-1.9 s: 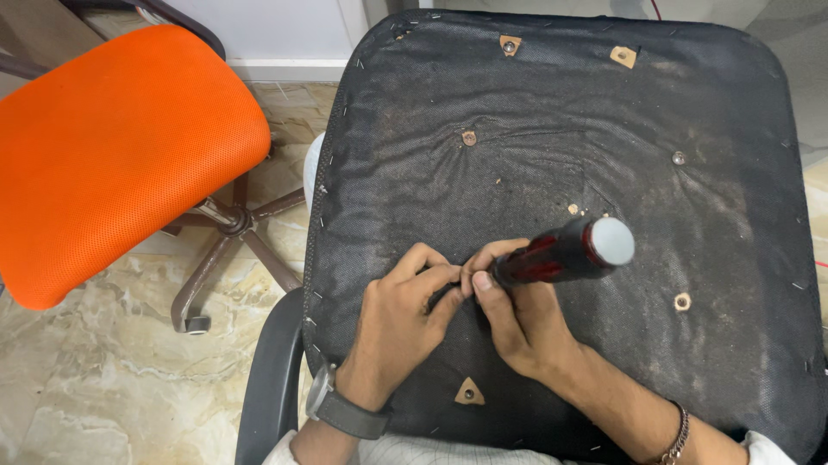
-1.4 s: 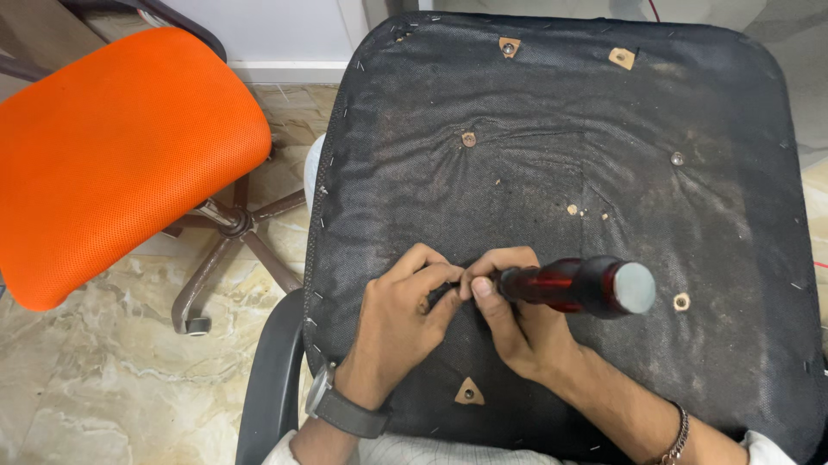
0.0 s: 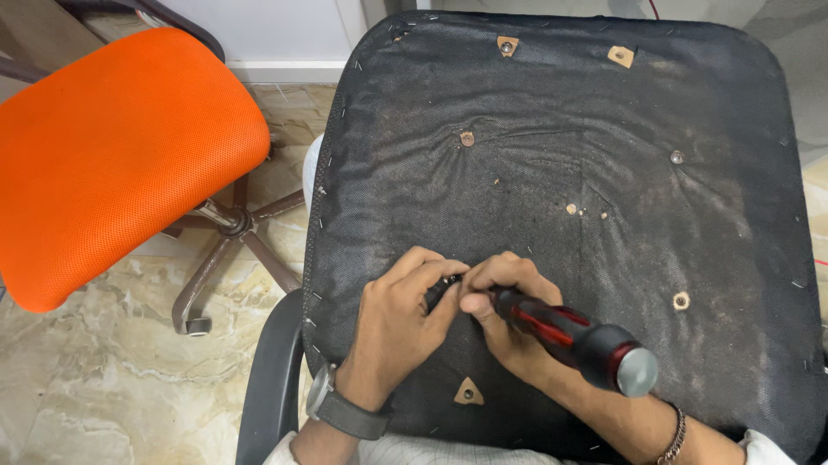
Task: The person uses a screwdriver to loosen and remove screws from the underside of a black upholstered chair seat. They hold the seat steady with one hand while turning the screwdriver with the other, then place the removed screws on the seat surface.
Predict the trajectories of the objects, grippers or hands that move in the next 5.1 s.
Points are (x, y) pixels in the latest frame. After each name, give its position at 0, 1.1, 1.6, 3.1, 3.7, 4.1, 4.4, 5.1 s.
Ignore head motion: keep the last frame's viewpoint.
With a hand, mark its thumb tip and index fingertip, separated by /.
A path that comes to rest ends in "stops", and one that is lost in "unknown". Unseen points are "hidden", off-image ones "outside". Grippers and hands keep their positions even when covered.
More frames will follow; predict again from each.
red and black screwdriver: (559, 331) (483, 332) (447, 334) (489, 335) (475, 353) (438, 339) (455, 279) (582, 249)
left hand: (461, 284)/(460, 266) (454, 296)/(448, 275) (455, 302)/(456, 261) (449, 285)/(455, 271) (460, 292)/(457, 272) (468, 291)/(456, 272) (456, 286)/(444, 272) (480, 315)/(456, 255)
right hand: (462, 305)/(477, 283) (448, 303)/(469, 295) (451, 295)/(458, 287) (450, 315)/(464, 290) (449, 298)/(469, 286) (459, 293)/(464, 282) (473, 274)/(471, 265) (485, 270)/(489, 261)

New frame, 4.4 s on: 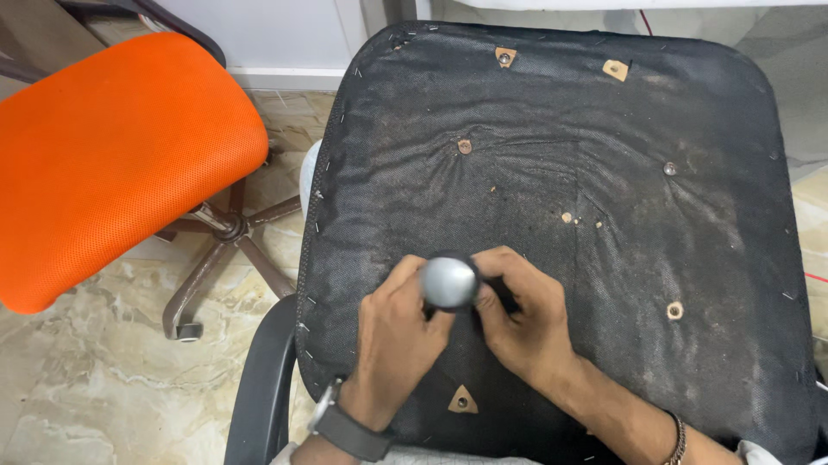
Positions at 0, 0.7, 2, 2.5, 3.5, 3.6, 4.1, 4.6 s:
red and black screwdriver: (450, 285) (576, 258) (516, 294) (515, 309) (505, 303) (503, 303) (472, 348) (492, 302)
left hand: (451, 293)/(439, 279) (474, 323)/(451, 262) (450, 304)/(448, 265) (453, 293)/(451, 267) (459, 292)/(452, 278) stops
right hand: (468, 281)/(466, 272) (480, 277)/(484, 268) (448, 302)/(448, 286) (451, 305)/(451, 290) (453, 307)/(455, 287) (454, 308)/(457, 285) (434, 351)/(450, 300) (463, 311)/(450, 292)

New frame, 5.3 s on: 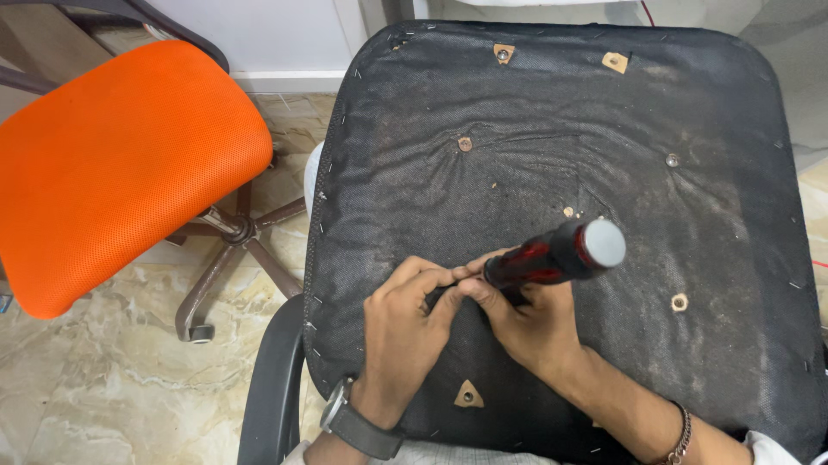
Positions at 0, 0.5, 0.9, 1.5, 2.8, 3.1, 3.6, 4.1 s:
red and black screwdriver: (541, 260) (488, 308) (481, 296) (479, 338) (570, 254) stops
left hand: (466, 283)/(456, 277) (456, 287)/(454, 279) (456, 283)/(454, 279) (451, 287)/(452, 271) (477, 317)/(454, 277) (470, 322)/(442, 265) (468, 301)/(442, 280) (466, 290)/(444, 272)
right hand: (463, 285)/(467, 273) (464, 317)/(450, 287) (473, 302)/(455, 278) (453, 307)/(448, 284) (490, 264)/(488, 258) stops

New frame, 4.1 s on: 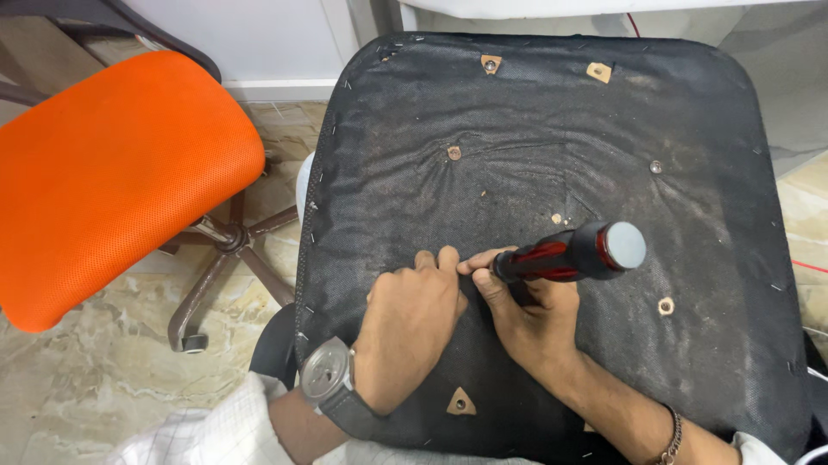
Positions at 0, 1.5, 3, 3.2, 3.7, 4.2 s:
red and black screwdriver: (556, 257) (523, 295) (534, 281) (518, 298) (505, 316) (499, 311)
left hand: (458, 296)/(437, 279) (441, 297)/(441, 282) (452, 298)/(439, 279) stops
right hand: (476, 270)/(474, 265) (455, 300)/(457, 290) (458, 297)/(462, 276) (452, 307)/(453, 277) (446, 315)/(456, 290) (447, 307)/(444, 292)

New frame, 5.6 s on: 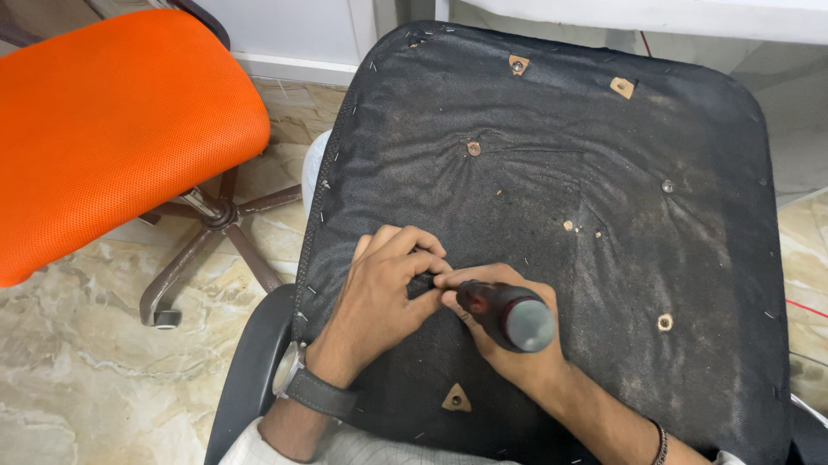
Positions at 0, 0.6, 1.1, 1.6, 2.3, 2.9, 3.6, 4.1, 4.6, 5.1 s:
red and black screwdriver: (495, 310) (469, 326) (499, 315) (545, 280) (534, 289) (501, 308) (463, 329) (504, 292) (496, 298) (476, 297)
left hand: (449, 293)/(441, 278) (448, 292)/(441, 277) (452, 294)/(443, 277) (455, 291)/(441, 273) (459, 291)/(445, 275) (468, 305)/(442, 280) (457, 292)/(443, 274) stops
right hand: (446, 303)/(450, 284) (440, 318)/(440, 289) (456, 299)/(448, 292) (459, 286)/(465, 274) (462, 288)/(462, 280) (448, 301)/(462, 276) (439, 320)/(451, 288) (448, 294)/(454, 279) (449, 303)/(455, 271) (476, 312)/(463, 267)

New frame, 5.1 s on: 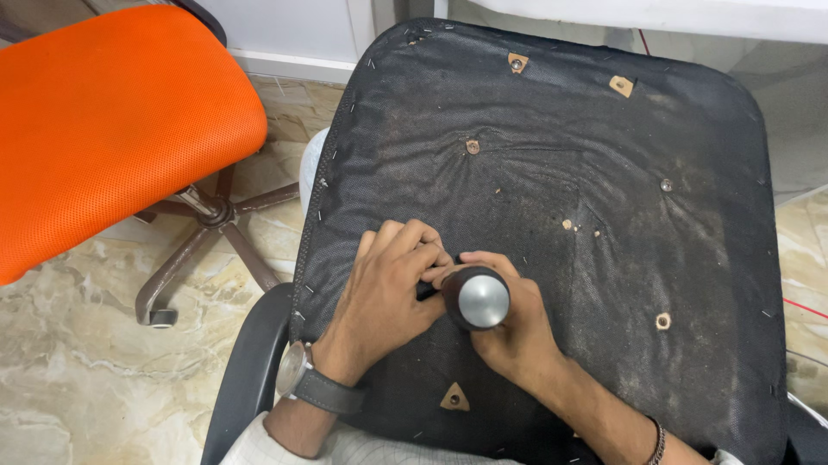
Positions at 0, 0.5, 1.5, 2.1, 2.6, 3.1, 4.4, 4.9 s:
red and black screwdriver: (475, 296) (546, 310) (582, 258) (558, 279) (538, 291) (531, 294) (516, 285) (466, 308)
left hand: (457, 293)/(444, 275) (471, 293)/(441, 270) (459, 288)/(449, 279) (443, 294)/(446, 278) (437, 284)/(439, 278) (447, 297)/(441, 282) (461, 290)/(444, 276) (454, 292)/(442, 275)
right hand: (474, 311)/(462, 266) (438, 296)/(435, 273) (499, 255)/(481, 269) (465, 280)/(455, 289) (450, 296)/(450, 294) (448, 289)/(452, 296) (447, 291)/(462, 279) (442, 306)/(442, 285)

